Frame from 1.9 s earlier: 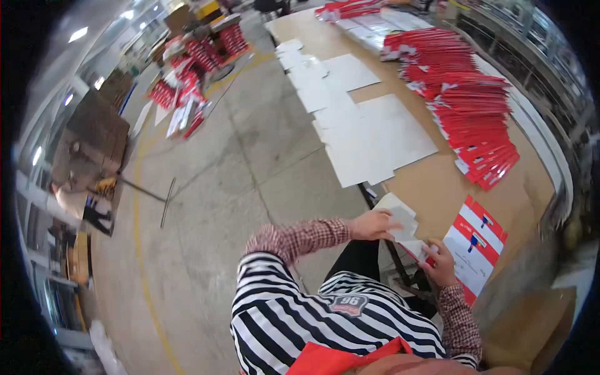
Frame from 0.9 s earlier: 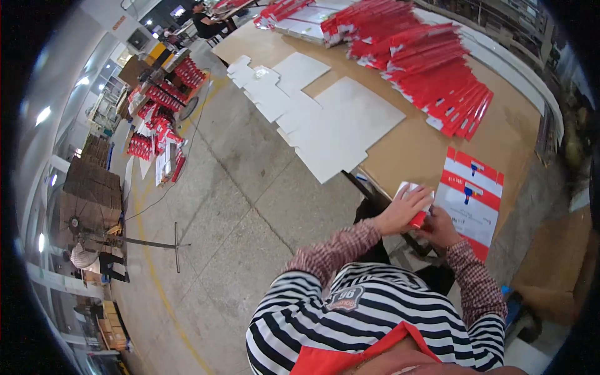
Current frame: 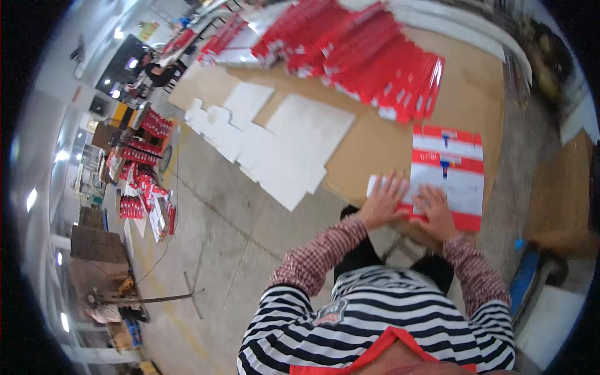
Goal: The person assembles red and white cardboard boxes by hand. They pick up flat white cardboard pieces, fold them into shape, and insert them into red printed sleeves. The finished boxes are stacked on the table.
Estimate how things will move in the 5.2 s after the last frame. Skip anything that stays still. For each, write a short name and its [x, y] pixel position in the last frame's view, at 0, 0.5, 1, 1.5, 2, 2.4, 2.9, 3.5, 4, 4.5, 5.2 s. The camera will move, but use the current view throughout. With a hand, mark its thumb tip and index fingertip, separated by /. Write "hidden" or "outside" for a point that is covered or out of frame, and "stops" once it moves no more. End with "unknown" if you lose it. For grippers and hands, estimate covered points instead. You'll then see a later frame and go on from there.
red and white cardboard box: [439, 183] [437, 186] [439, 204] [412, 96] [414, 106] stops
red and white cardboard box: [300, 148] [300, 148] [300, 148] [300, 148] [300, 148] [294, 149] [388, 190] [450, 177] [445, 193] [451, 190] [456, 197]
left hand: [406, 212]/[407, 181] [410, 201]/[415, 180] [370, 176]/[359, 157] [363, 185]/[351, 170] [333, 181]/[324, 172] [309, 192]/[307, 184] [432, 232]/[424, 230] [437, 212]/[436, 203] [428, 229]/[433, 216] [436, 224]/[435, 199] [457, 249]/[471, 213]
right hand: [413, 221]/[416, 195] [488, 213]/[491, 203] [495, 224]/[499, 201] [414, 99]/[412, 95] [475, 166]/[473, 160] [468, 167]/[469, 159] [445, 218]/[444, 200] [491, 218]/[494, 209] [460, 225]/[457, 209] [461, 221]/[457, 207] [462, 190]/[467, 164]

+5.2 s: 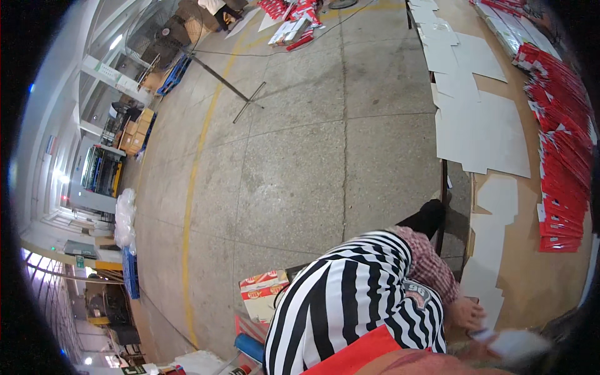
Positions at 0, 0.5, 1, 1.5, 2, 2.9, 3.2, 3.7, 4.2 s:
red and white cardboard box: [492, 309] [493, 291] [505, 273] [501, 282] [499, 294] [509, 289] [508, 292] [523, 299] [554, 256]
left hand: [442, 329]/[477, 328] [490, 266]/[497, 258] [480, 242]/[487, 231] [463, 232]/[483, 215] [485, 235]/[489, 220] [471, 269]/[499, 252] [490, 263]/[507, 257] [491, 292]/[513, 277] [498, 237]/[510, 216]
right hand: [501, 313]/[519, 307] [495, 313]/[519, 309] [489, 276]/[498, 269] [472, 279]/[481, 266] [471, 279]/[482, 267] [466, 281]/[489, 273] [470, 294]/[486, 286] [477, 320]/[487, 321] [550, 277]/[558, 275]

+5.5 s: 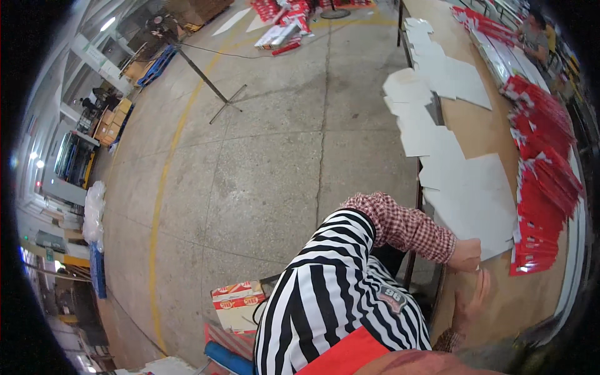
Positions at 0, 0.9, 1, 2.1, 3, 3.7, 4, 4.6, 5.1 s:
red and white cardboard box: [464, 192] [461, 210] [460, 208] [478, 202] [472, 320] [463, 326] [467, 321] [464, 328] [457, 340]
stack of flat white cardboard blanks: [462, 192] [460, 209] [459, 208] [488, 197] stops
left hand: [462, 264]/[462, 260] [373, 175]/[391, 186] [375, 172]/[396, 180] [433, 114]/[427, 103] [427, 327]/[461, 324] [444, 316]/[447, 314] [450, 320]/[454, 316] [452, 300]/[458, 294] [411, 348]/[445, 345]
right hand: [462, 286]/[484, 272] [451, 271]/[459, 260] [450, 272]/[459, 261] [447, 238]/[455, 228] [432, 361]/[443, 352] [421, 367]/[436, 363] [454, 358]/[464, 360] [442, 341]/[452, 332] [425, 370]/[437, 370]

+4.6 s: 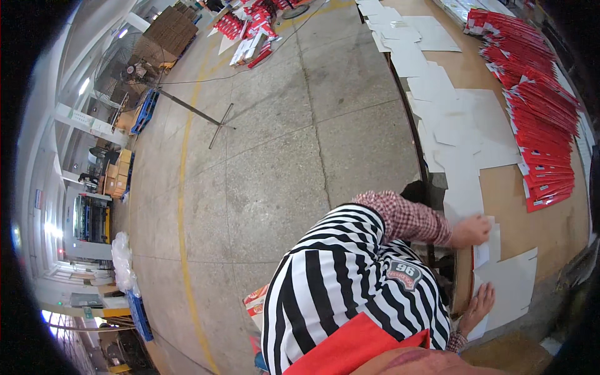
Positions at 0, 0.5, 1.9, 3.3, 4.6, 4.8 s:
red and white cardboard box: [495, 277] [496, 292] [502, 256] [502, 245] [516, 245] [544, 221]
left hand: [475, 250]/[479, 242] [445, 311]/[480, 299] [429, 210]/[444, 200] [468, 260]/[489, 236] [473, 212]/[485, 192] [472, 211]/[483, 191]
right hand: [475, 296]/[484, 284] [467, 331]/[480, 329] [452, 260]/[462, 244] [464, 267]/[480, 256] [524, 297]/[532, 287] [544, 245]/[547, 241]

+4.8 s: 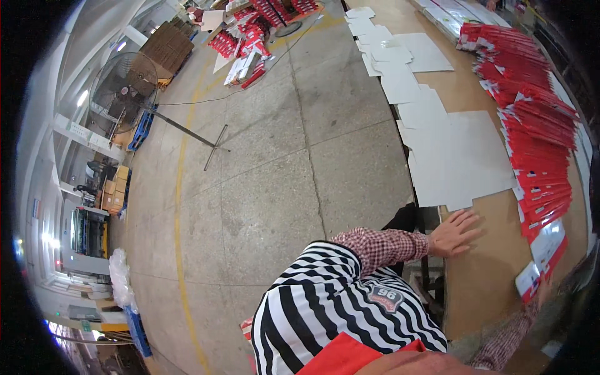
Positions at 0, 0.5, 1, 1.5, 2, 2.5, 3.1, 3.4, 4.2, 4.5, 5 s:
red and white cardboard box: [544, 255] [548, 229] [544, 238] stops
red and white cardboard box: [455, 155] [455, 155] [456, 155] [457, 157] [459, 156] [481, 255] [488, 298] [494, 296] [484, 309] [485, 322] [482, 320]
left hand: [467, 249]/[480, 229] [468, 250]/[480, 234] [420, 198]/[426, 174] [422, 188]/[428, 173] [424, 193]/[431, 178] [462, 306]/[468, 303] [453, 302]/[459, 296] [466, 305]/[472, 299] [443, 326]/[467, 315] [434, 335]/[471, 325] [459, 267]/[458, 261]
right hand: [544, 272]/[548, 266] [546, 224]/[549, 224] [528, 262]/[533, 254] [518, 259]/[522, 248] [505, 261]/[507, 251] [475, 308]/[483, 293] [459, 354]/[471, 346] [490, 333]/[505, 333] [464, 322]/[482, 312] [472, 350]/[490, 348] [487, 321]/[507, 314]

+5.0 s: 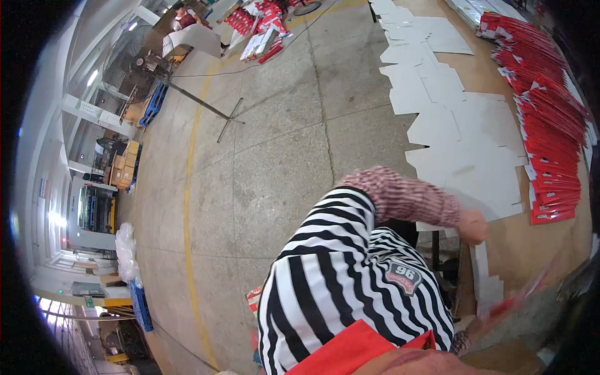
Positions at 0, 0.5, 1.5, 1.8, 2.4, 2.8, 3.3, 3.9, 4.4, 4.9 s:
red and white cardboard box: [495, 295] [500, 259] [507, 259] [506, 265] [513, 269] [513, 271] [510, 275] [532, 272] [552, 218] [555, 208]
flat white cardboard blank: [461, 169] [461, 169] [461, 169] [461, 169] [461, 169] [461, 169] [461, 169] [461, 169] [455, 162] [480, 178]
left hand: [471, 242]/[470, 237] [471, 229]/[475, 218] [444, 187]/[441, 165] [456, 202]/[458, 192] [458, 261]/[495, 235] [461, 257]/[491, 235] [491, 245]/[509, 235] [481, 232]/[499, 208] [418, 163]/[418, 164] [459, 195]/[462, 189]
right hand: [499, 298]/[518, 292] [482, 274]/[492, 263] [458, 254]/[471, 237] [458, 256]/[470, 240] [465, 272]/[491, 254] [462, 268]/[487, 258] [482, 331]/[485, 328] [495, 321]/[502, 318] [553, 226]/[560, 227] [455, 242]/[472, 221]

